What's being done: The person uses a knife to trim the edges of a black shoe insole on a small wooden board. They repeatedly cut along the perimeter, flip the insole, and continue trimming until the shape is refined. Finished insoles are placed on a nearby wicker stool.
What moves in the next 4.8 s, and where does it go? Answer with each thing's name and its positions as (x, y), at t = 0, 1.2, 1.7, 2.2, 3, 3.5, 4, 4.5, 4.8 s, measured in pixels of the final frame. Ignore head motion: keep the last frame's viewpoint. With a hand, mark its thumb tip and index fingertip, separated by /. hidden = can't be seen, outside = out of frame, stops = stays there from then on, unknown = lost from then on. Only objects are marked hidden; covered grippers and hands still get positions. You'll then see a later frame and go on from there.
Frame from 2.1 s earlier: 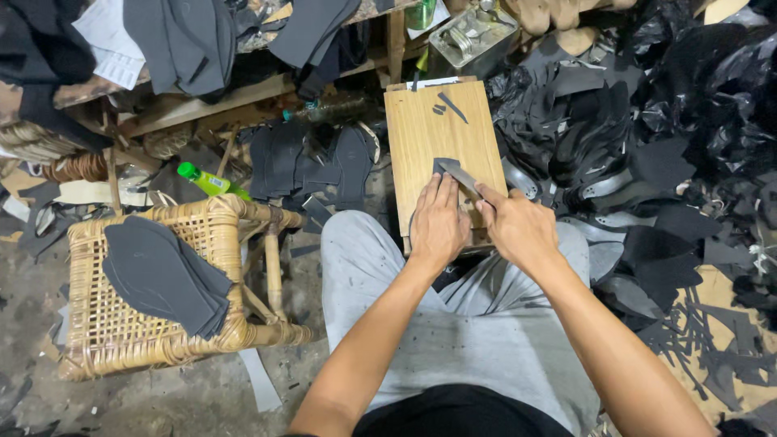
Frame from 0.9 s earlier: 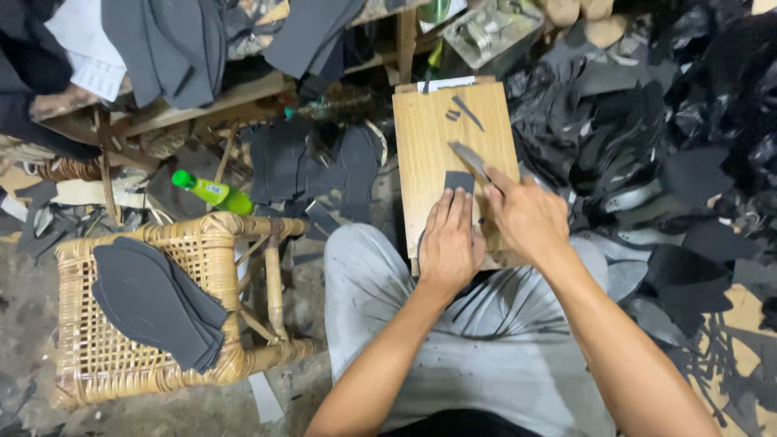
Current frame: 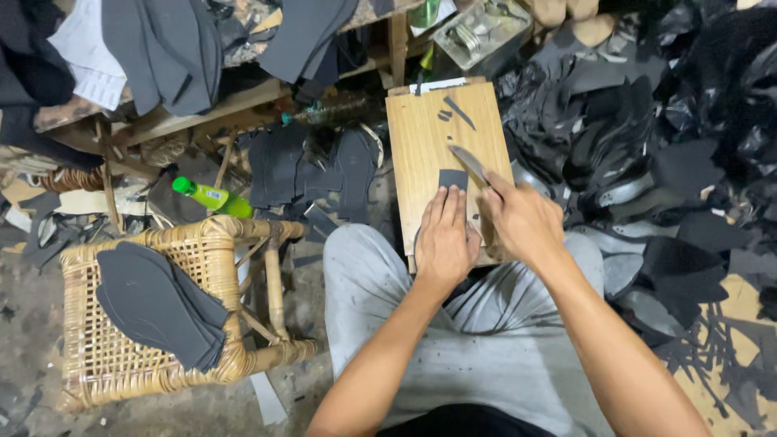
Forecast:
steel knife with dark handle: (478, 174) (466, 168) (464, 191) (521, 193) (495, 217) (495, 219) (491, 214) (491, 215) (487, 209)
black shoe insole: (452, 185) (450, 183) (449, 185) (452, 205) (414, 229) stops
left hand: (470, 231)/(460, 192) (466, 228)/(458, 189) (469, 219)/(461, 193) (456, 236)/(457, 200) (474, 242)/(460, 203) (482, 274)/(462, 204) (476, 271)/(462, 204) stops
right hand: (486, 194)/(486, 174) (472, 185)/(471, 166) (471, 214)/(472, 190) (523, 211)/(520, 190) (509, 245)/(506, 220) (511, 246)/(508, 219) (504, 240)/(501, 216) (503, 242)/(502, 217) (497, 234)/(495, 208)

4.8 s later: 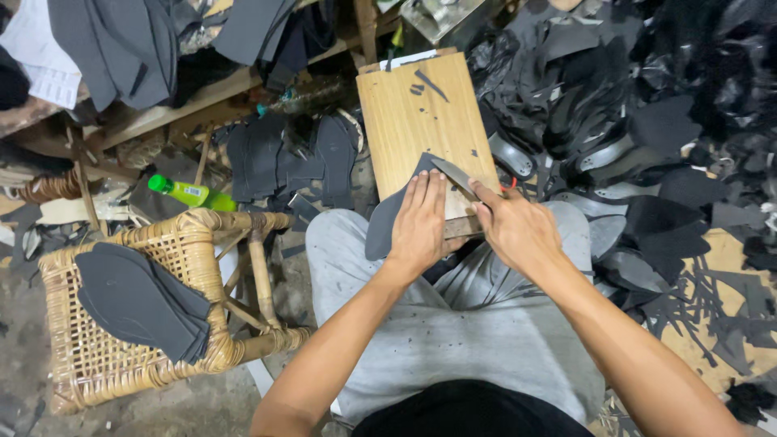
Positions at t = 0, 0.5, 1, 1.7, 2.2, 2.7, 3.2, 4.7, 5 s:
steel knife with dark handle: (464, 182) (462, 179) (449, 166) (454, 169) (453, 170) (448, 165) (445, 161) (482, 173) (517, 173)
black shoe insole: (396, 206) (395, 206) (391, 205) (392, 204) (391, 205) (390, 203) (389, 199) (418, 205) (446, 215)
left hand: (459, 243)/(441, 177) (460, 240)/(441, 174) (456, 238)/(440, 172) (457, 237)/(440, 173) (459, 233)/(442, 171) (457, 228)/(441, 169) (460, 221)/(440, 163) (434, 175)/(403, 136) (435, 194)/(430, 198)
right hand: (476, 206)/(472, 180) (477, 199)/(474, 178) (457, 190)/(458, 164) (465, 195)/(466, 170) (466, 194)/(463, 170) (458, 189)/(459, 164) (453, 180)/(455, 158) (472, 181)/(465, 181) (477, 223)/(496, 178)

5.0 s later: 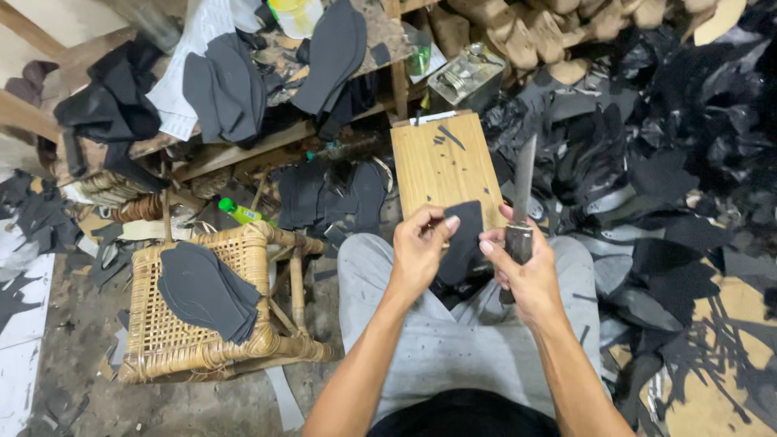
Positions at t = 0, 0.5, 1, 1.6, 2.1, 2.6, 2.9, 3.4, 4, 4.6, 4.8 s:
steel knife with dark handle: (521, 209) (524, 203) (549, 214) (528, 230) (529, 233) (507, 233) (482, 244) (530, 224) (476, 229) (467, 233) (468, 235)
black shoe insole: (460, 243) (462, 247) (474, 269) (450, 266) (451, 264) (447, 276) (465, 285) (467, 251) (455, 213) stops
left hand: (452, 225)/(448, 228) (460, 253)/(467, 241) (468, 293)/(469, 264) (450, 280)/(449, 254) (447, 280)/(448, 257) (427, 256)/(434, 265) (448, 269)/(453, 253) (450, 250)/(443, 230) (474, 270)/(460, 232) (473, 266)/(463, 239) (473, 267)/(464, 240)
right hand: (486, 249)/(504, 214) (480, 244)/(502, 197) (507, 246)/(516, 206) (486, 270)/(496, 228) (486, 274)/(500, 228) (476, 277)/(479, 232) (474, 277)/(459, 248) (499, 249)/(507, 221) (481, 257)/(482, 232) (470, 259)/(470, 236) (471, 261)/(471, 236)

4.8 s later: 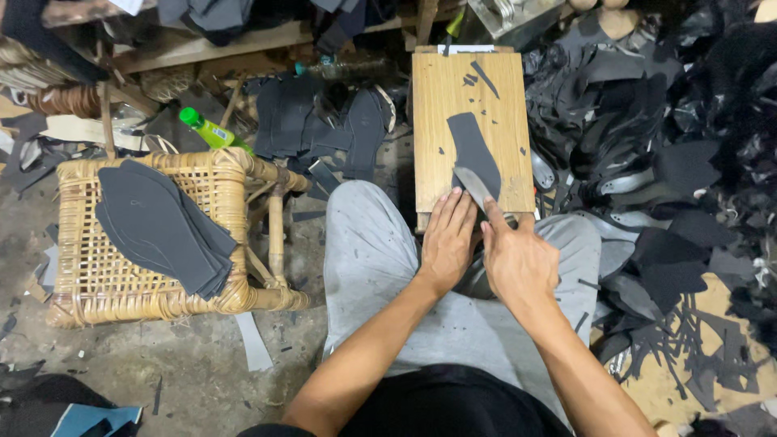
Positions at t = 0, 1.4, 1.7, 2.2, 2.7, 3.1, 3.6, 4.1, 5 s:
steel knife with dark handle: (484, 199) (472, 179) (472, 178) (474, 175) (468, 160) (471, 157) (511, 174) (522, 196) (518, 204)
black shoe insole: (475, 168) (471, 158) (472, 158) (471, 155) (469, 146) (470, 145) (474, 165) (476, 161) (472, 166)
left hand: (477, 232)/(473, 201) (465, 224)/(469, 195) (468, 223)/(470, 194) (466, 224)/(470, 193) (457, 214)/(466, 184) (459, 218)/(466, 181) (473, 230)/(469, 190) (504, 239)/(493, 184) (489, 239)/(495, 191)
right hand: (483, 228)/(488, 201) (475, 209)/(479, 182) (479, 207)/(481, 181) (478, 202)/(480, 176) (472, 185)/(476, 161) (473, 179)/(474, 156) (515, 175)/(505, 165) (524, 219)/(532, 195) (515, 233)/(521, 207)

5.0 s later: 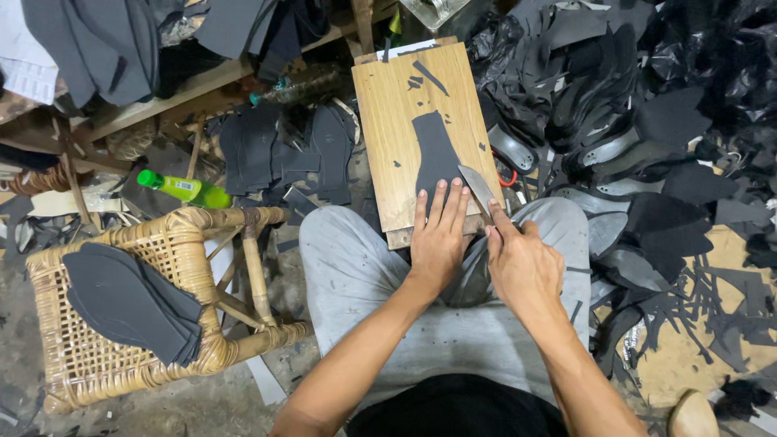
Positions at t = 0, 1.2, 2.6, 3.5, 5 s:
steel knife with dark handle: (487, 200) (486, 189) (562, 201) (558, 201) (552, 195)
black shoe insole: (437, 166) (437, 162) (353, 182) (236, 167) (62, 15)
left hand: (470, 236)/(464, 189) (466, 234)/(464, 184) (322, 228)/(329, 207) (212, 234)/(212, 202) (196, 127)/(175, 104)
right hand: (488, 231)/(491, 202) (492, 216)/(494, 189) (556, 217)/(552, 206) (541, 209)/(547, 191) (524, 190)/(533, 174)

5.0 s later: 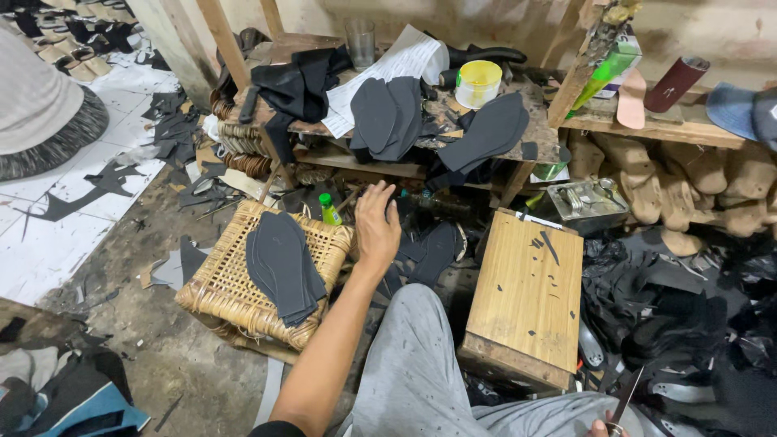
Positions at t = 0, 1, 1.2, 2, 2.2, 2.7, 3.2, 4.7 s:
steel knife with dark handle: (619, 410) (615, 417) (613, 425) outside outside outside (617, 435) (559, 366)
black shoe insole: (486, 131) (506, 138) (518, 228) (515, 308) (517, 299) (580, 316) (546, 305) (530, 307)
left hand: (393, 202)/(392, 184) (483, 158)/(477, 142) (507, 193)/(503, 178) (512, 357)/(506, 310) (513, 345)/(506, 305) (555, 344)/(565, 310) (533, 338)/(539, 307) (512, 382)/(545, 333)
right hand: (593, 389)/(605, 380) (590, 422)/(594, 415) (591, 428)/(599, 419) outside/(623, 435) outside/(622, 434) outside/(623, 432) outside/(618, 428) (551, 392)/(571, 369)

